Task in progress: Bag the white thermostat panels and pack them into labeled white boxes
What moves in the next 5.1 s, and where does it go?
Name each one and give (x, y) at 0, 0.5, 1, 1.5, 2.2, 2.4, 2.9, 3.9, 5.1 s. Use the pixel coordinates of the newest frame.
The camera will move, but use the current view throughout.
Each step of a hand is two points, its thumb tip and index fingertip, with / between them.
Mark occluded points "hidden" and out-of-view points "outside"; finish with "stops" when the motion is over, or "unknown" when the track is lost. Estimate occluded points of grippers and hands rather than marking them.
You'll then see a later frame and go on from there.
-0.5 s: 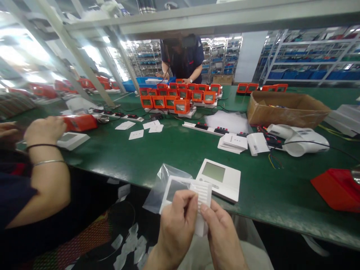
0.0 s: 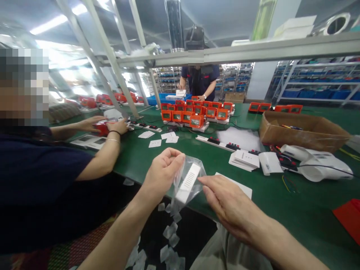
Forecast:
white thermostat panel: (188, 182) (190, 176) (197, 191) (199, 190) (246, 195) (278, 206) (299, 216) (287, 216) (287, 216)
clear plastic bag: (187, 184) (171, 188) (169, 215) (183, 209) (279, 209) (352, 222) (359, 233) (284, 217) (284, 217)
left hand: (189, 156)/(183, 160) (194, 143)/(186, 148) (201, 156)/(194, 161) (200, 145)/(199, 153) (255, 161)/(251, 167) (299, 165)/(292, 172) (338, 251)/(351, 256) (222, 150)/(222, 150) (216, 148)/(218, 153)
right hand: (204, 188)/(196, 188) (207, 195)/(203, 182) (211, 187)/(213, 191) (203, 165)/(212, 169) (255, 155)/(262, 161) (311, 163)/(305, 161) (359, 259)/(345, 255) (279, 168)/(278, 170) (240, 127)/(243, 132)

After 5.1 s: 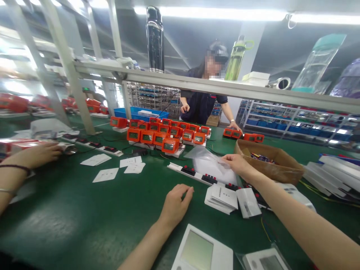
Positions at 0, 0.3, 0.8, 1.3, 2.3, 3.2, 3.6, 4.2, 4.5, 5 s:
clear plastic bag: (207, 160) (206, 174) (184, 229) outside (158, 263) (141, 229) (138, 229) (135, 229) (133, 230) (129, 233)
left hand: (192, 189)/(194, 195) (216, 211)/(211, 205) (171, 233)/(176, 248) outside/(127, 252) (137, 244)/(124, 240) (135, 257)/(137, 246) unknown
right hand: (219, 160)/(222, 165) (208, 186)/(210, 192) (198, 198)/(198, 202) (195, 224)/(173, 245) (149, 259)/(166, 265) (155, 243)/(152, 245) (209, 197)/(210, 194) (227, 202)/(230, 203) (228, 203)/(231, 204) (229, 192)/(231, 195)

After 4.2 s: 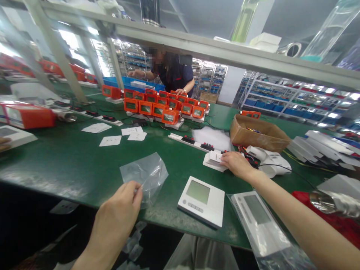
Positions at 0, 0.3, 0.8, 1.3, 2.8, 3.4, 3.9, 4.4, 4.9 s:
white thermostat panel: (201, 201) (201, 201) (201, 201) (201, 201) (198, 207) (152, 196) (162, 210) (167, 204) (172, 206)
clear plastic bag: (145, 177) (144, 178) (140, 180) (132, 180) (102, 199) (109, 204) (108, 209) (96, 211) (123, 195)
white instruction leaflet: (216, 157) (217, 158) (221, 155) (220, 149) (159, 196) hidden hidden hidden hidden
left hand: (138, 189)/(139, 192) (137, 191)/(137, 194) (130, 192)/(130, 197) (119, 193)/(119, 198) (115, 204)/(116, 221) (122, 209)/(128, 223) (121, 218)/(127, 222) (115, 213)/(127, 218) (146, 185)/(155, 194)
right hand: (220, 163)/(223, 164) (221, 164)/(224, 165) (223, 156)/(224, 159) (223, 148)/(223, 152) (209, 231)/(190, 189) (167, 214)/(144, 183) (156, 218)/(169, 194) (168, 210)/(169, 196) (177, 217)/(174, 206)

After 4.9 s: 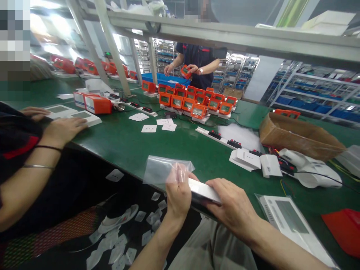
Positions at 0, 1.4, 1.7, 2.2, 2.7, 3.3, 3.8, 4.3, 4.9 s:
white thermostat panel: (202, 191) (247, 264) (240, 264) (249, 252) (247, 248) (249, 240) (248, 241) (247, 235) (254, 231)
clear plastic bag: (166, 172) (217, 184) (217, 184) (214, 184) (218, 186) (207, 186) (205, 186) (203, 188) (212, 182)
left hand: (184, 167)/(191, 176) (209, 194)/(210, 198) (213, 203)/(213, 210) (219, 210)/(222, 215) (221, 213)/(227, 215) (211, 227)/(216, 227) (226, 224)/(227, 235) (227, 212)/(231, 209) (247, 214)/(251, 220)
right hand: (208, 201)/(205, 191) (267, 259)/(245, 250) (260, 252)/(237, 237) (264, 243)/(244, 236) (264, 240)/(244, 232) (265, 237)/(250, 229) (266, 237)/(251, 226) (263, 231)/(248, 219) (271, 230)/(258, 214)

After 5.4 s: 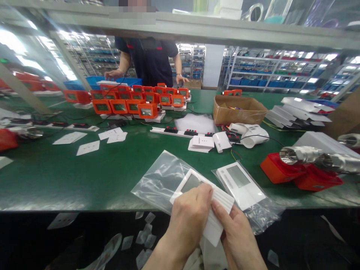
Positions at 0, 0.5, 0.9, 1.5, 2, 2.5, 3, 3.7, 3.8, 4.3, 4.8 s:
white thermostat panel: (240, 185) (240, 185) (240, 185) (240, 185) (240, 185) (249, 182) (241, 180) (242, 180) (241, 180) (227, 187) (223, 177)
clear plastic bag: (246, 197) (246, 197) (246, 197) (246, 197) (246, 197) (259, 192) (249, 185) (250, 185) (249, 185) (234, 183) (233, 173)
white thermostat panel: (204, 202) (197, 193) (202, 176) (212, 186) (244, 186) (241, 199) (239, 197) (239, 197) (239, 197) (224, 192) (220, 179)
clear plastic bag: (164, 182) (178, 186) (201, 179) (211, 186) (249, 192) (254, 206) (250, 202) (250, 202) (249, 202) (230, 187) (228, 174)
left hand: (208, 195)/(211, 198) (211, 189)/(213, 193) (199, 146)/(195, 151) (228, 153)/(222, 154) (232, 168)/(226, 160) (237, 195)/(233, 180) (227, 197)/(225, 177) (226, 195)/(223, 176) (226, 195)/(223, 176) (214, 178)/(210, 174) (206, 150)/(199, 146)
right hand: (214, 200)/(209, 191) (207, 197)/(201, 189) (212, 159)/(207, 149) (217, 165)/(215, 161) (261, 195)/(267, 194) (260, 212)/(264, 189) (255, 201)/(257, 180) (255, 201)/(255, 181) (254, 200)/(254, 180) (242, 179)/(235, 180) (259, 156)/(257, 158)

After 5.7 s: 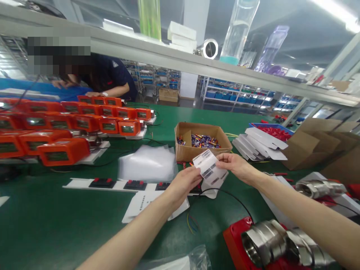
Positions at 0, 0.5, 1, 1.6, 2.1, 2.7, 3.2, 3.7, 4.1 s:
strip of barcode labels: (210, 170) (210, 172) (208, 173) (206, 174) (208, 174) (201, 172) (210, 172) (207, 166) (207, 167)
small barcode sticker: hidden hidden hidden (208, 166) (210, 165) (192, 191) (183, 190) (171, 176) (175, 179)
left hand: (203, 170)/(206, 170) (204, 166)/(205, 156) (210, 164)/(210, 159) (211, 163)/(211, 163) (208, 160)/(209, 160) (213, 162)/(213, 165) (209, 163)/(209, 158) (195, 151)/(197, 146) (199, 152)/(202, 149)
right hand: (214, 163)/(213, 163) (217, 171)/(217, 169) (217, 165)/(216, 160) (215, 167)/(213, 164) (218, 164)/(216, 166) (202, 171)/(206, 168) (215, 166)/(217, 160) (218, 169)/(218, 164) (217, 163)/(218, 161)

